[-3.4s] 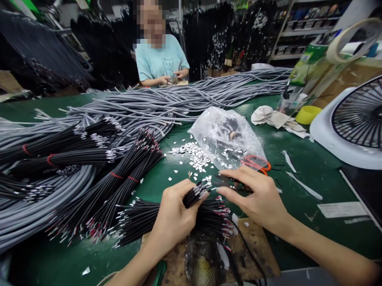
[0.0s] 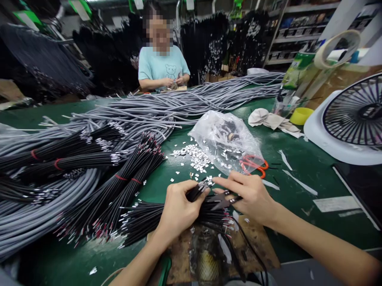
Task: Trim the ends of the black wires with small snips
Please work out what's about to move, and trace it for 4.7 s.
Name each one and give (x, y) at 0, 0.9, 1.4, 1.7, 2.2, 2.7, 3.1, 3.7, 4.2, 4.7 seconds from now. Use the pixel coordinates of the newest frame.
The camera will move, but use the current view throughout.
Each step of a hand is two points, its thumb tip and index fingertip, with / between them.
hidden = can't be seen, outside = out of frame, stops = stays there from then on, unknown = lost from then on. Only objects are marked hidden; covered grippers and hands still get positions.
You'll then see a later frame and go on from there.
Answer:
small bunch of black wires: (195, 192) (200, 197) (202, 199) (198, 197) (201, 199) (190, 188) (190, 185) (192, 194) stops
small black snips: (224, 200) (221, 220) (221, 222) (229, 212) (220, 221) (230, 206) (224, 199) (232, 193) (231, 197) (224, 182)
left hand: (207, 188)/(202, 200) (213, 198)/(200, 210) (213, 202)/(201, 211) (212, 198)/(208, 203) (213, 199)/(200, 211) (209, 189)/(207, 193) (203, 185)/(197, 190) (205, 187)/(203, 196) (202, 188)/(196, 200) (199, 189)/(195, 200)
right hand: (224, 185)/(216, 179) (228, 200)/(224, 202) (228, 200)/(228, 207) (238, 194)/(225, 195) (228, 202)/(225, 203) (233, 202)/(223, 204) (225, 190)/(212, 188) (232, 190)/(213, 178) (223, 196)/(210, 179) (226, 187)/(221, 175)

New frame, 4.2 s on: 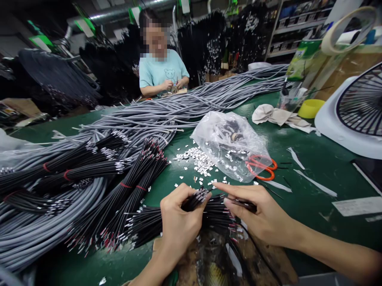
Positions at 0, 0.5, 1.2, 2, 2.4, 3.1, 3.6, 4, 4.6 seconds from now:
small bunch of black wires: (193, 202) (194, 203) (197, 204) (201, 204) (199, 204) (192, 195) (191, 191) (204, 203) (199, 202)
small black snips: (238, 203) (229, 188) (228, 193) (231, 195) (239, 195) (236, 198) (228, 197) (239, 192) (239, 190)
left hand: (206, 194)/(200, 207) (203, 196)/(199, 207) (204, 199)/(201, 208) (214, 201)/(216, 208) (214, 198)/(214, 211) (209, 192)/(206, 199) (208, 191)/(207, 197) (220, 205)/(213, 221) (213, 206)/(209, 210)
right hand: (229, 203)/(214, 184) (231, 193)/(224, 180) (232, 197)/(224, 186) (230, 198)/(221, 196) (229, 195)/(217, 183) (227, 199)/(214, 188) (227, 196)/(214, 195) (221, 194)/(218, 195) (224, 188)/(219, 186)

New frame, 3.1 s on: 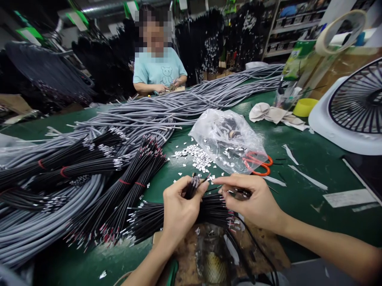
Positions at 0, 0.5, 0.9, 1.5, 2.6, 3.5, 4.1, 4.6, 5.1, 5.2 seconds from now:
small bunch of black wires: (191, 189) (190, 186) (203, 197) (198, 196) (196, 198) stops
small black snips: (234, 191) (226, 191) (236, 185) (237, 183) (232, 182) (229, 178) stops
left hand: (208, 186)/(205, 193) (206, 185)/(205, 191) (218, 198)/(212, 214) (212, 200)/(207, 204) (209, 190)/(203, 206) (211, 193)/(209, 201) (213, 195)/(212, 201) stops
right hand: (226, 192)/(212, 181) (225, 190)/(212, 190) (220, 187)/(216, 189) (223, 182)/(218, 180) (227, 187)/(221, 172) (235, 182)/(230, 172) (235, 186)/(227, 175) stops

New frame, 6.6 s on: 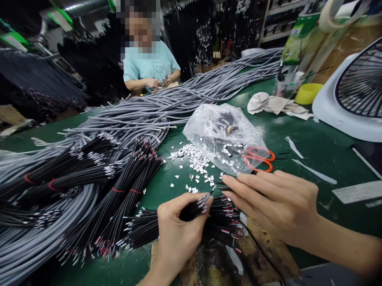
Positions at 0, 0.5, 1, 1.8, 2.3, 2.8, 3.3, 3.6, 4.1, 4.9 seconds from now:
small bunch of black wires: (192, 211) (193, 211) (197, 210) (207, 213) (207, 213) (207, 219) (205, 214) (210, 215) (197, 207) (197, 208)
small black snips: (225, 187) (224, 191) (234, 201) (234, 235) (235, 228) (239, 213) (238, 206) (236, 212) (237, 202) (235, 197)
left hand: (209, 203)/(211, 202) (209, 203)/(211, 205) (210, 203)/(212, 211) (210, 215)/(220, 216) (213, 212)/(218, 220) (222, 222)/(224, 225) (218, 214)/(218, 220) (218, 217)/(222, 223) (213, 202)/(213, 214) (215, 203)/(215, 212)
right hand: (233, 192)/(226, 180) (229, 196)/(223, 184) (234, 191)/(224, 183) (235, 209)/(246, 219) (241, 204)/(232, 208) (237, 211)/(235, 215) (235, 210)/(226, 216) (249, 214)/(236, 219) (228, 200)/(215, 200) (223, 200)/(216, 200)

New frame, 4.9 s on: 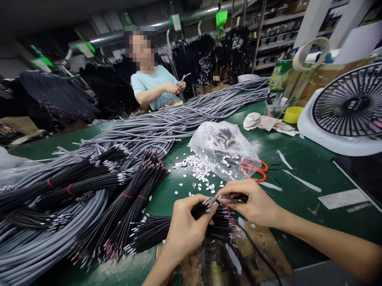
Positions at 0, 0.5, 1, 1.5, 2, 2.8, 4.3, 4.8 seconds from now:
small bunch of black wires: (201, 209) (201, 213) (196, 196) (193, 193) (198, 203) (199, 201) (195, 203) (197, 204)
small black snips: (233, 199) (232, 193) (231, 196) (230, 204) (239, 197) (231, 198) (231, 205) (225, 191)
left hand: (216, 204)/(217, 213) (220, 212)/(214, 216) (207, 199)/(207, 202) (206, 191)/(207, 198) (210, 197)/(208, 207) (210, 196)/(208, 207) (205, 196)/(205, 209) (206, 197)/(207, 211)
right hand: (223, 202)/(217, 202) (223, 199)/(218, 202) (229, 196)/(214, 183) (231, 202)/(224, 206) (230, 195)/(217, 187) (232, 198)/(212, 183) (224, 203)/(214, 185) (227, 193)/(219, 182)

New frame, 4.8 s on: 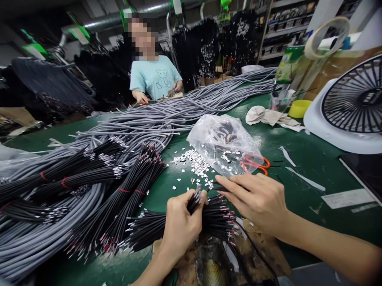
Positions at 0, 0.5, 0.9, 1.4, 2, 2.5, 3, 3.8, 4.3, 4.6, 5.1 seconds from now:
small bunch of black wires: (194, 201) (196, 203) (202, 207) (195, 203) (193, 194) (190, 196) (192, 200) (196, 201) (203, 204) stops
small black snips: (224, 188) (227, 191) (229, 220) (231, 188) (232, 193) (234, 196) (225, 187) (232, 180) (225, 218) (224, 211) (227, 217)
left hand: (204, 194)/(204, 208) (207, 195)/(206, 209) (213, 202)/(206, 219) (214, 203)/(209, 206) (206, 190)/(201, 203) (205, 191)/(204, 205) (207, 193)/(200, 209) (210, 195)/(204, 207) (214, 203)/(212, 212) (214, 206)/(213, 212) (214, 207)/(211, 214)
right hand: (226, 191)/(217, 179) (225, 192)/(219, 185) (231, 201)/(226, 204) (226, 206)/(227, 209) (228, 193)/(211, 179) (228, 197)/(210, 184) (226, 189)/(219, 177) (228, 184)/(221, 176) (230, 202)/(229, 207) (227, 204)/(223, 204) (235, 209)/(231, 209)

